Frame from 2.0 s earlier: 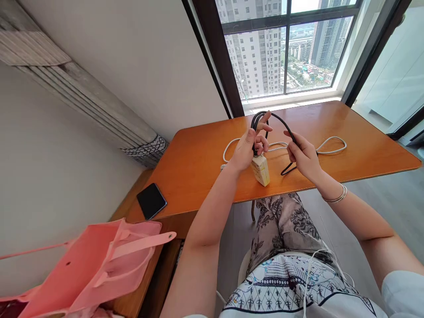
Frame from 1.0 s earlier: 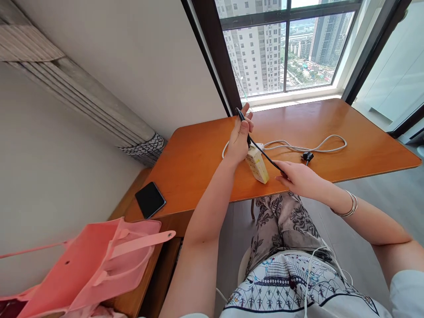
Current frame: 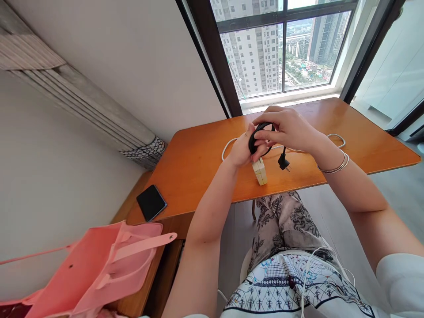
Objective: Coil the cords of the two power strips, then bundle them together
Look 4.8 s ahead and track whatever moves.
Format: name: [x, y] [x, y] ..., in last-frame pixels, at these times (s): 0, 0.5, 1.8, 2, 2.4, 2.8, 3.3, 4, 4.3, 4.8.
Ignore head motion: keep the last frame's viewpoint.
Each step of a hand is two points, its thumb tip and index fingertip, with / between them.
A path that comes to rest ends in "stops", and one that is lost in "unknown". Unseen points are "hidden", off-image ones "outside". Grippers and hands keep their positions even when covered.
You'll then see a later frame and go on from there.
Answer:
left hand: [248, 112]/[257, 143] [246, 111]/[251, 143] [245, 111]/[253, 141] [244, 112]/[254, 139] [236, 112]/[249, 141] [235, 112]/[247, 140] [236, 112]/[246, 141] [244, 112]/[253, 141] [244, 111]/[252, 139] [255, 114]/[261, 141]
right hand: [255, 134]/[252, 130] [264, 128]/[261, 129] [271, 118]/[269, 130] [270, 120]/[270, 129] [277, 139]/[275, 132] [281, 164]/[277, 154] [279, 165]/[275, 158] [266, 162]/[270, 158] [264, 156]/[267, 150] [271, 155]/[261, 144]

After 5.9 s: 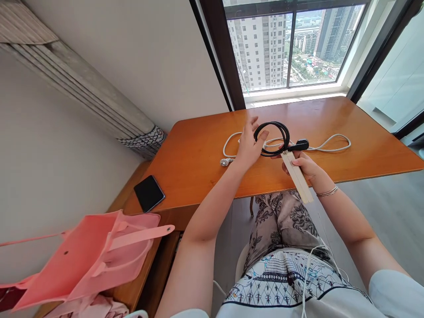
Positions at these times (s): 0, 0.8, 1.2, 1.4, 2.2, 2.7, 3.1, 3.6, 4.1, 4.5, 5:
cream power strip with black cord: [295, 174] [289, 157] [290, 158] [288, 158] [291, 159] [295, 166] [294, 167] [291, 167] [289, 165] [290, 165] [284, 162]
left hand: [269, 127]/[265, 126] [247, 131]/[255, 142] [253, 130]/[261, 143] [258, 130]/[263, 146] [260, 138]/[265, 144] [268, 140]/[269, 138] [269, 150]/[270, 140] [269, 144]/[267, 137] [268, 142]/[262, 138] [267, 143]/[263, 137] [263, 138]/[256, 134]
right hand: [288, 161]/[280, 152] [276, 126]/[273, 137] [280, 127]/[277, 136] [282, 127]/[279, 137] [284, 129]/[282, 134] [277, 141]/[270, 145] [274, 144]/[272, 151] [272, 142]/[268, 145] [274, 148]/[268, 145] [272, 152]/[269, 143] [269, 148]/[269, 150]

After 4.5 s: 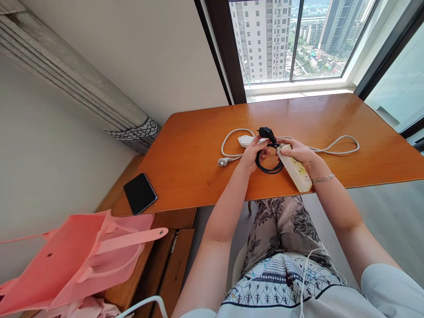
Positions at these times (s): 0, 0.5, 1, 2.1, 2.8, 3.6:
cream power strip with black cord: [294, 168] [288, 164] [284, 162] [281, 161] [291, 161] [291, 158]
left hand: [271, 143]/[266, 135] [266, 137]/[258, 132] [263, 135]/[258, 137] [273, 139]/[265, 132] [272, 142]/[267, 136] [280, 146]/[278, 145]
right hand: [276, 153]/[273, 143] [273, 148]/[272, 150] [273, 138]/[271, 147] unknown

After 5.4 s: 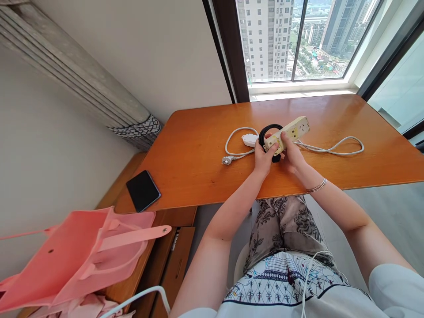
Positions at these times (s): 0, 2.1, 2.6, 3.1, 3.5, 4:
cream power strip with black cord: [286, 135] hidden [322, 112] [326, 113] stops
white power strip with white cord: [250, 140] [250, 140] [250, 140] [250, 140] [258, 138] [266, 136]
left hand: [277, 142]/[268, 136] [289, 164]/[289, 153] [287, 163]/[289, 153] [280, 155]/[282, 151] [269, 150]/[273, 143] [275, 151]/[278, 149]

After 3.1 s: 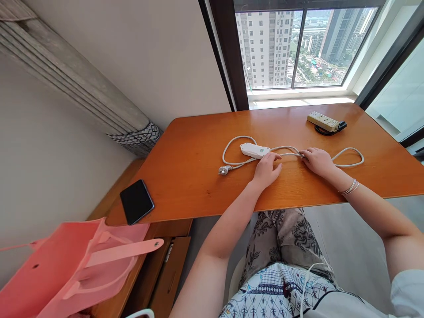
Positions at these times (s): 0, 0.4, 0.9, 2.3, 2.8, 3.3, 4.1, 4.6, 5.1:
white power strip with white cord: [255, 151] [256, 148] [265, 147] [321, 133] outside [292, 154] [276, 118] [288, 151] [283, 146]
left hand: [279, 165]/[281, 161] [267, 160]/[272, 153] [273, 160]/[277, 159] [203, 145]/[204, 146] [229, 142]/[234, 136] unknown

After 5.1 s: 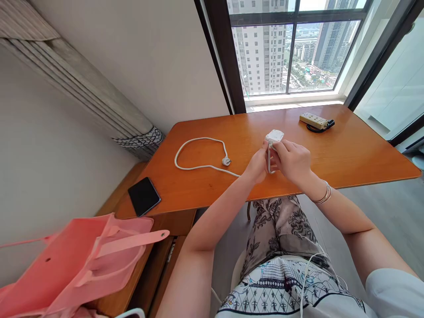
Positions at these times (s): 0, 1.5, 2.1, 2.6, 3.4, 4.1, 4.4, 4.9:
white power strip with white cord: [274, 138] [259, 130] [267, 140] [263, 134] [274, 139] [267, 136] [276, 141] [263, 127]
left hand: [271, 139]/[277, 147] [246, 144]/[248, 151] [255, 154]/[254, 162] [262, 155]/[266, 154] [265, 160]/[263, 166] [265, 150]/[268, 155] [265, 149]/[272, 158] [256, 133]/[257, 143]
right hand: [272, 148]/[273, 152] [274, 175]/[275, 176] [278, 165]/[274, 158] [280, 171]/[274, 158] [283, 167]/[278, 158] [290, 161]/[281, 161] [289, 154]/[286, 160] [270, 136]/[274, 143]

